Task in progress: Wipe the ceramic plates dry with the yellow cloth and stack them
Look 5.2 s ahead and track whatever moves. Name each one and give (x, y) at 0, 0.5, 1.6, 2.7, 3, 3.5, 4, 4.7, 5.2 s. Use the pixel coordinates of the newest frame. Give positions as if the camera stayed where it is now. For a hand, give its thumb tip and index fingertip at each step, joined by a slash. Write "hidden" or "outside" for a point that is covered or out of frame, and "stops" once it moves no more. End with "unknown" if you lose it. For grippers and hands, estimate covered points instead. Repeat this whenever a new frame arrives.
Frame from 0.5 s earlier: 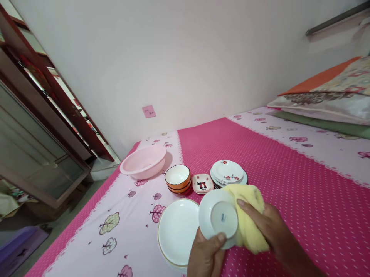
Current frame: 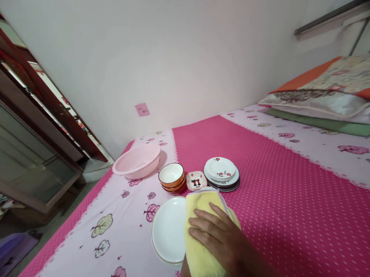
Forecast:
small white plate with red flowers: (214, 215) (215, 216) hidden hidden (212, 213) (204, 211) (207, 214) (213, 213) (209, 211)
yellow cloth: (207, 229) (227, 206) (217, 209) (226, 210) (231, 211) (221, 233) (218, 216) (231, 209) (217, 224)
left hand: (192, 222)/(194, 210) (221, 231)/(216, 204) unknown
right hand: (203, 249)/(188, 233) (224, 209)/(218, 186) (219, 222)/(205, 203) (226, 218)/(217, 201) (234, 210)/(222, 192) (217, 235)/(212, 241) (228, 234)/(208, 210) (230, 210)/(220, 187) (214, 233)/(203, 220)

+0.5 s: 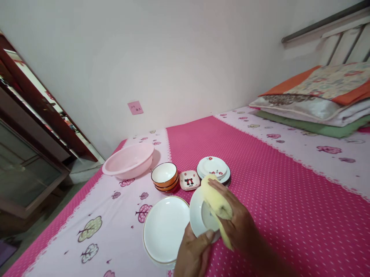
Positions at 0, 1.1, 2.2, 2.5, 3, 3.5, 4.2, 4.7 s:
small white plate with red flowers: (207, 215) hidden hidden (204, 212) (196, 210) (199, 213) (205, 212) (201, 209)
yellow cloth: (218, 204) (208, 207) (217, 208) (222, 209) (212, 230) (210, 214) (222, 207) (208, 222)
right hand: (215, 207)/(210, 185) (211, 220)/(197, 201) (217, 216)/(208, 200) (225, 208)/(214, 191) (208, 233)/(203, 239) (219, 231)/(200, 208) (221, 208)/(212, 186) (206, 231)/(195, 219)

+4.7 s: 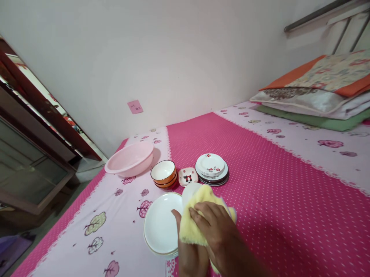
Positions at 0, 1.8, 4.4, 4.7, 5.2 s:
small white plate with red flowers: (197, 205) (190, 203) (212, 163) stops
yellow cloth: (202, 216) (209, 212) (246, 242) outside (244, 251)
right hand: (200, 224)/(190, 214) (203, 216)/(199, 210) (247, 236)/(239, 223) outside (266, 248)/(254, 233)

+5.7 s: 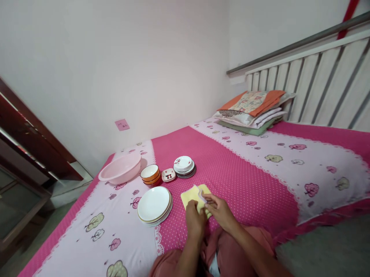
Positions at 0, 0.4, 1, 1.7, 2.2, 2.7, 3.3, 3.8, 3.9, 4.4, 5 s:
yellow cloth: (197, 199) (190, 211) (198, 211) (208, 204) (210, 205) (212, 204) (215, 203) (207, 207) (203, 209) stops
left hand: (201, 208)/(199, 204) (170, 227)/(166, 225) (180, 221)/(177, 226) (175, 216)/(176, 218) (173, 215)/(175, 217) (195, 216)/(196, 205) (194, 207)/(193, 196) (196, 211)/(193, 199) (196, 211)/(193, 199) (197, 211)/(193, 199) (188, 214)/(187, 205)
right hand: (206, 204)/(202, 196) (214, 202)/(212, 195) (207, 215)/(204, 203) (242, 185)/(239, 186) (234, 185)/(237, 186) (228, 174)/(231, 175) (231, 178)/(235, 178) (218, 188)/(217, 183) (211, 193)/(209, 188) (202, 198)/(199, 194) (197, 207)/(194, 197)

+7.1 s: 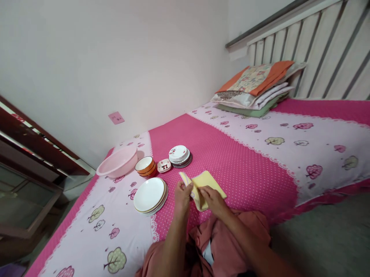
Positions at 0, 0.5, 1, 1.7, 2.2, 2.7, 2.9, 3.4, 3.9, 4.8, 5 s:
yellow cloth: (202, 189) (204, 186) (204, 189) (177, 184) (175, 193) (184, 175) (185, 176) (184, 177) (184, 175) (167, 191) (167, 190)
large plain white plate: (149, 194) (149, 194) (149, 194) (149, 194) (149, 194) (149, 194) (151, 196) (148, 196) (144, 191) (163, 187) (173, 186)
left hand: (192, 181)/(189, 184) (207, 190)/(205, 182) (207, 195)/(205, 182) (178, 183)/(176, 174) (164, 187)/(170, 183) (136, 198)/(130, 204) (141, 202)/(138, 206) (136, 204)/(135, 203) (133, 197)/(135, 194) (151, 190)/(160, 181) (155, 189)/(163, 183)
right hand: (203, 189)/(197, 191) (215, 191)/(211, 182) (211, 188)/(213, 186) (177, 166)/(178, 171) (176, 176)/(177, 180) (184, 168)/(186, 168) (186, 168)/(187, 168) (184, 170)/(186, 169) (185, 168)/(187, 168) (171, 202)/(160, 192) (167, 202)/(157, 190)

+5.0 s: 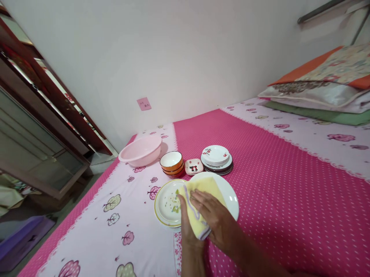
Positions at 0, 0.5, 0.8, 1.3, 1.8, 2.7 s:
yellow cloth: (203, 205) (223, 193) (205, 218) (209, 191) (210, 220) (231, 188)
large plain white plate: (213, 200) (199, 196) (189, 195) (219, 203) (190, 193) (217, 221)
left hand: (183, 195)/(196, 190) (177, 195)/(189, 183) (170, 197)/(188, 188) (191, 194)/(200, 184) (176, 194)/(191, 185) (197, 201)/(201, 198)
right hand: (202, 222)/(188, 200) (222, 201)/(209, 187) (207, 231)/(191, 213) (211, 203)/(197, 183) (208, 228)/(194, 213) (227, 197)/(219, 186)

